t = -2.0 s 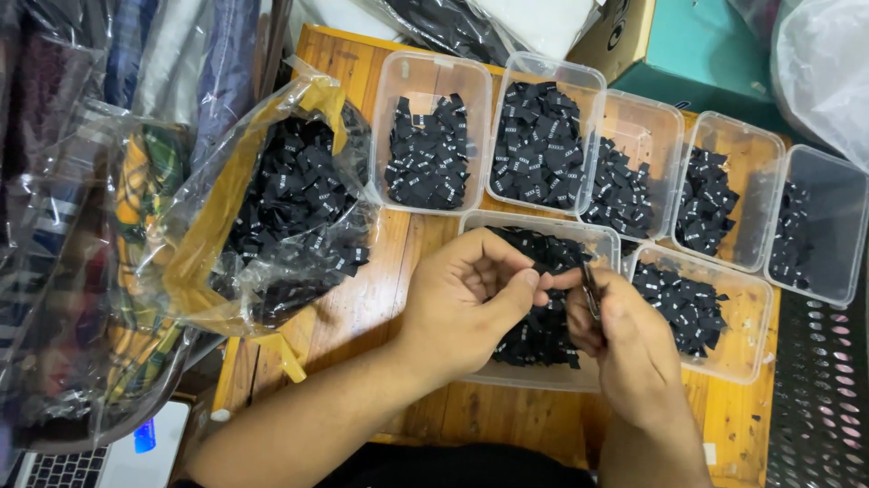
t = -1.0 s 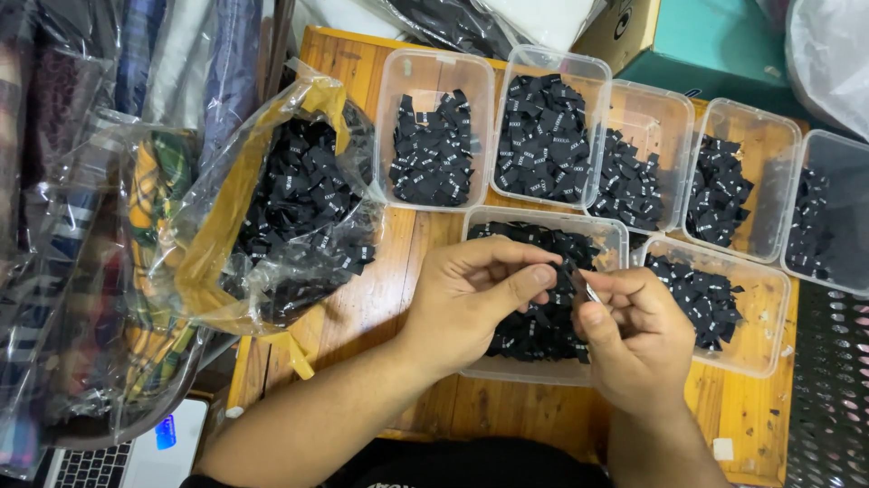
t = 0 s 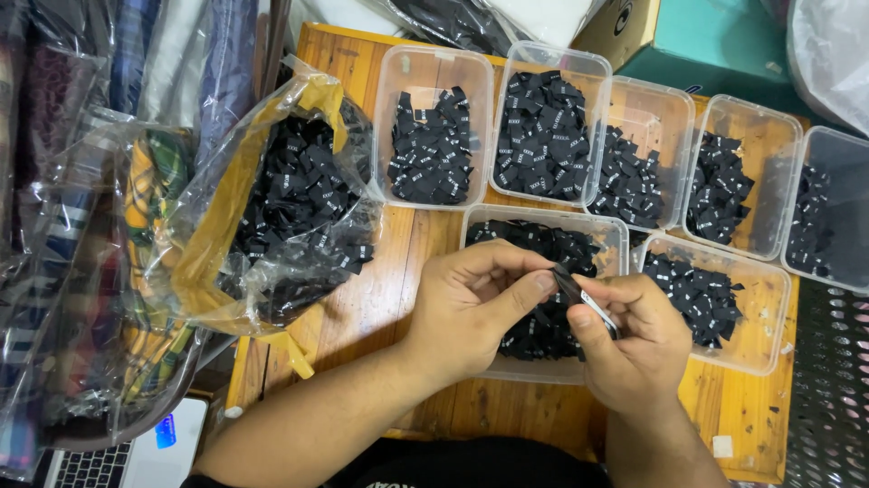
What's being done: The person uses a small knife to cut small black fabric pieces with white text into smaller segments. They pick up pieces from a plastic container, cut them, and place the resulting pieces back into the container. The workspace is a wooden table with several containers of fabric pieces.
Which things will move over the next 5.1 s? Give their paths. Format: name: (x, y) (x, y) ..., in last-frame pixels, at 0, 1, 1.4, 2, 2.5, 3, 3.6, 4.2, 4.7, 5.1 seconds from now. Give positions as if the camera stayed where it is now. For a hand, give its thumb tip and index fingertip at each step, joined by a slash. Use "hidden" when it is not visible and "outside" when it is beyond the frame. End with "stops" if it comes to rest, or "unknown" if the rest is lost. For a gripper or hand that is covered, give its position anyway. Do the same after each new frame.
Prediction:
small metal thread snips with black blades: (587, 300) (587, 300) (588, 300) (587, 301) (594, 298) (589, 303) (599, 299) (585, 301) (587, 304) (605, 299)
left hand: (552, 281)/(555, 271) (551, 283)/(555, 273) (550, 283)/(556, 273) (549, 283)/(555, 273) (550, 284)/(554, 274) (552, 288)/(554, 281) (553, 286)/(556, 276) (550, 288)/(557, 274) (551, 286)/(558, 276) (533, 277)/(549, 274)
right hand: (575, 309)/(582, 289) (580, 308)/(594, 299) (580, 312)/(594, 298) (578, 313)/(592, 299) (590, 309)/(602, 303) (580, 315)/(595, 301) (593, 309)/(605, 300) (578, 314)/(593, 300) (577, 313)/(593, 302) (598, 305)/(611, 296)

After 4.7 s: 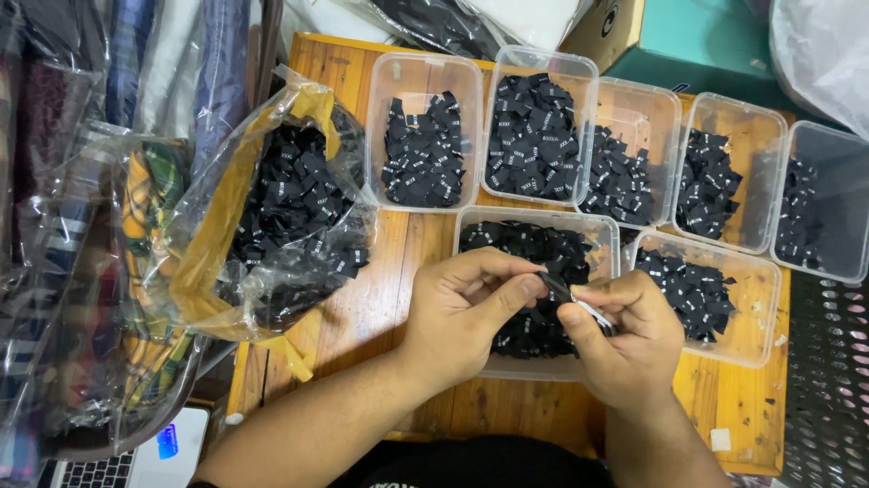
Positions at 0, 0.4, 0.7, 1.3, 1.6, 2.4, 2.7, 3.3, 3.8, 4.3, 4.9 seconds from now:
small metal thread snips with black blades: (577, 301) (594, 295) (598, 287) (612, 308) (593, 309) (569, 292) (571, 290) (569, 298) stops
small black fabric size label: (547, 277) (549, 273) (576, 258) (567, 287) (564, 299) (528, 262) (530, 266) (539, 282) stops
left hand: (539, 283)/(545, 274) (521, 275)/(536, 272) (526, 300)/(562, 252) (558, 332)/(579, 280) (553, 308)/(566, 299) (518, 268)/(517, 249) (520, 272)/(522, 257) (529, 288)/(533, 279) stops
right hand: (567, 310)/(582, 298) (587, 301)/(600, 292) (614, 315)/(606, 280) (579, 309)/(585, 320) (563, 315)/(565, 310) (576, 309)/(570, 288) (571, 307)/(570, 289) (568, 315)/(564, 292) (566, 317)/(562, 294) stops

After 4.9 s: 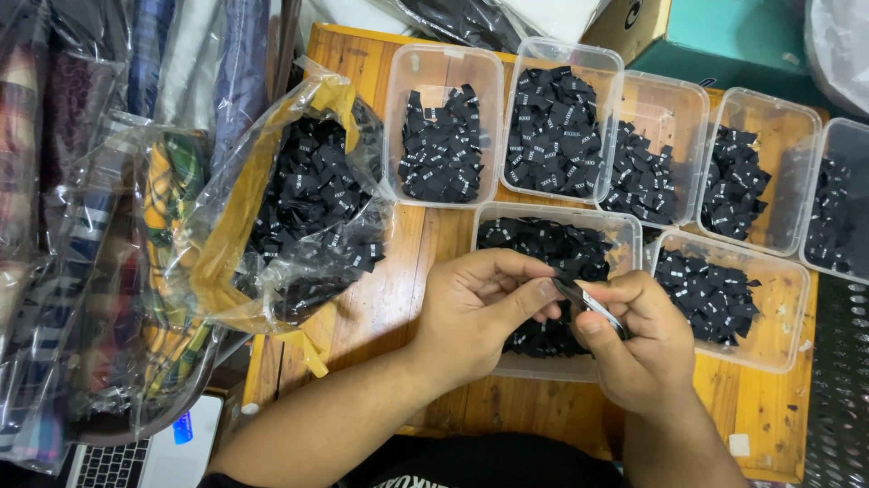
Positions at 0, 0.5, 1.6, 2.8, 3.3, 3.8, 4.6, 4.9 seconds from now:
small metal thread snips with black blades: (588, 301) (587, 301) (595, 298) (590, 301) (634, 261) (638, 260) (656, 260) (650, 257)
small black fabric size label: (559, 279) (558, 280) (562, 271) (561, 280) (500, 213) (452, 160) hidden hidden
left hand: (553, 289)/(557, 279) (554, 287)/(555, 278) (548, 279)/(552, 264) (552, 287)/(554, 274) (484, 207)/(497, 191) (418, 173)/(447, 152) (457, 193)/(474, 171) (514, 273)/(544, 260)
right hand: (585, 320)/(582, 297) (586, 318)/(586, 295) (595, 313)/(589, 292) (589, 316)/(590, 293) (641, 285)/(641, 282) (644, 290)/(648, 284) (669, 281)/(659, 264) (656, 280)/(656, 251)

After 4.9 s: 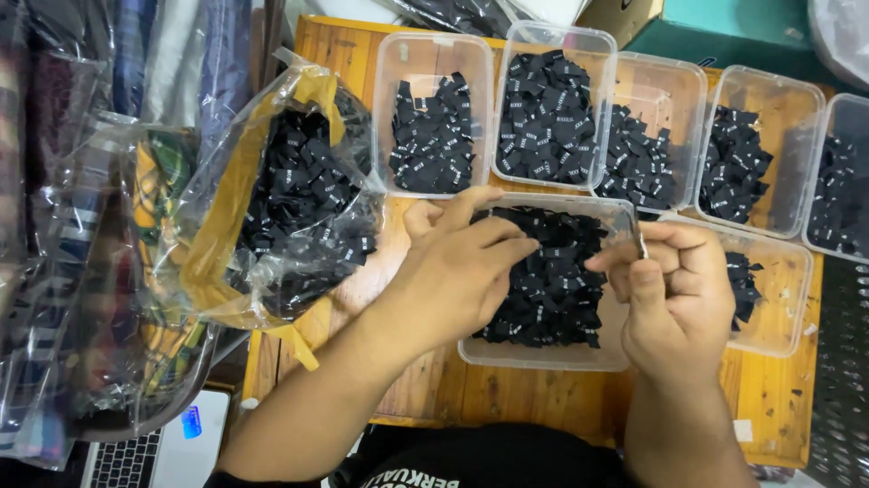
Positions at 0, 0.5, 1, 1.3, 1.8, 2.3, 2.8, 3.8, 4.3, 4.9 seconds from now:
small metal thread snips with black blades: (639, 241) (660, 231) (650, 244) (639, 258) (636, 289) (600, 266) (579, 274) (555, 287) stops
small black fabric size label: hidden hidden hidden (561, 276) (571, 282) (536, 251) (530, 246) (533, 266) stops
left hand: (503, 261)/(533, 247) (504, 299)/(521, 297) (555, 266)/(567, 266) (563, 286)/(551, 266) (571, 302)/(564, 259) (520, 253)/(523, 243) (517, 251)/(520, 235) (523, 270)/(524, 257) stops
right hand: (644, 264)/(646, 235) (654, 239)/(659, 218) (654, 261)/(643, 232) (605, 279)/(596, 259) (577, 295)/(577, 295) (618, 279)/(581, 260) (585, 297)/(565, 272) (554, 308)/(543, 283) stops

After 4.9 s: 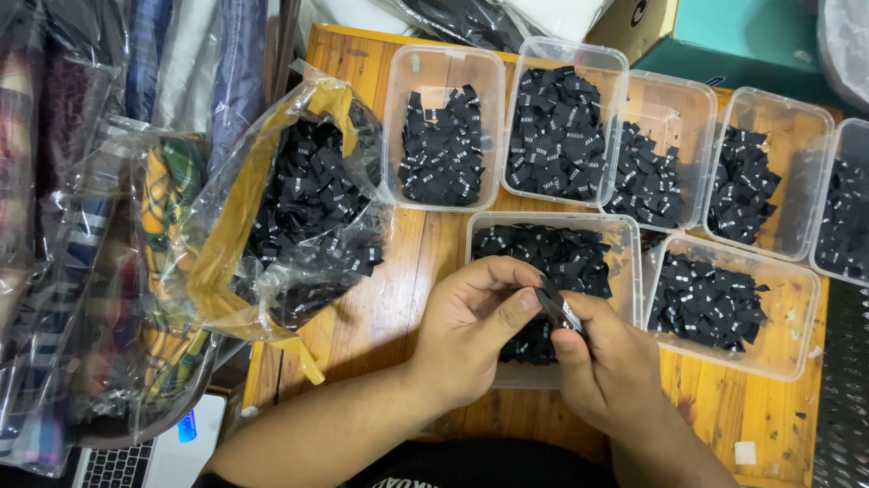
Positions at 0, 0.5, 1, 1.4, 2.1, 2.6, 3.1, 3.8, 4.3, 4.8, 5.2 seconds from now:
small metal thread snips with black blades: (565, 310) (566, 310) (565, 311) (564, 311) (564, 314) (566, 315) (566, 316) (609, 292) (644, 275) (642, 280) (692, 265)
small black fabric size label: (545, 290) (544, 290) (542, 289) (540, 289) (541, 292) (544, 297) (544, 296) (538, 272) (538, 263) hidden hidden
left hand: (536, 294)/(539, 284) (535, 296)/(541, 286) (529, 291)/(535, 281) (528, 291)/(535, 281) (530, 297)/(532, 290) (539, 302)/(541, 295) (537, 304)/(539, 297) (509, 273)/(542, 261) (506, 269)/(542, 252) (443, 183)/(444, 145) (479, 240)/(504, 226)
right hand: (563, 334)/(550, 301) (566, 329)/(553, 300) (563, 333)/(549, 303) (563, 334)/(548, 306) (564, 337)/(547, 306) (568, 337)/(550, 307) (564, 339)/(551, 304) (613, 315)/(582, 292) (653, 301)/(607, 285) (645, 306)/(606, 284) (697, 293)/(652, 265)

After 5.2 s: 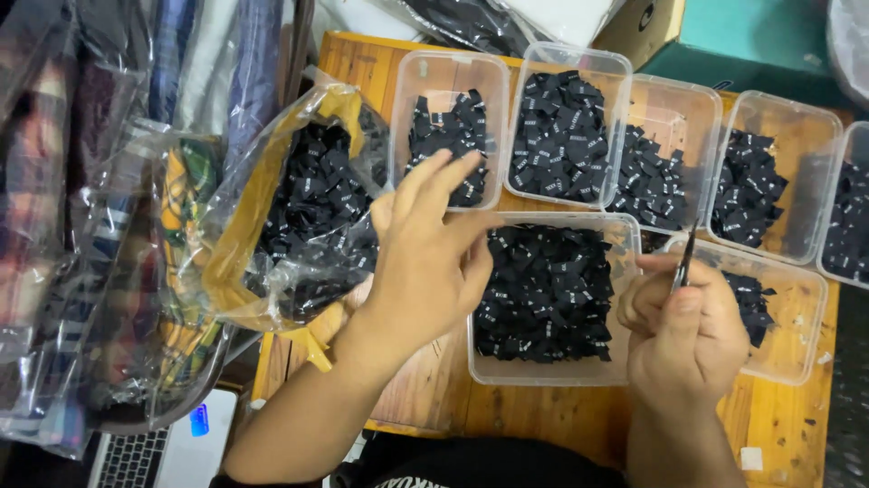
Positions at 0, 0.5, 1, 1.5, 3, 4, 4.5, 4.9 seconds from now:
small metal thread snips with black blades: (684, 263) (691, 270) (660, 262) (608, 311) (578, 305) (570, 311) stops
small black fabric size label: hidden hidden hidden (585, 303) (544, 288) (542, 294) stops
left hand: (476, 240)/(500, 225) (483, 238)/(481, 235) (531, 249)/(561, 243) (555, 331)/(575, 309) (534, 287)/(538, 300) (534, 301)/(538, 301) stops
right hand: (688, 290)/(646, 264) (694, 295)/(656, 265) (664, 290)/(630, 256) (569, 326)/(572, 325) (586, 319)/(572, 330) (571, 327)/(559, 326) stops

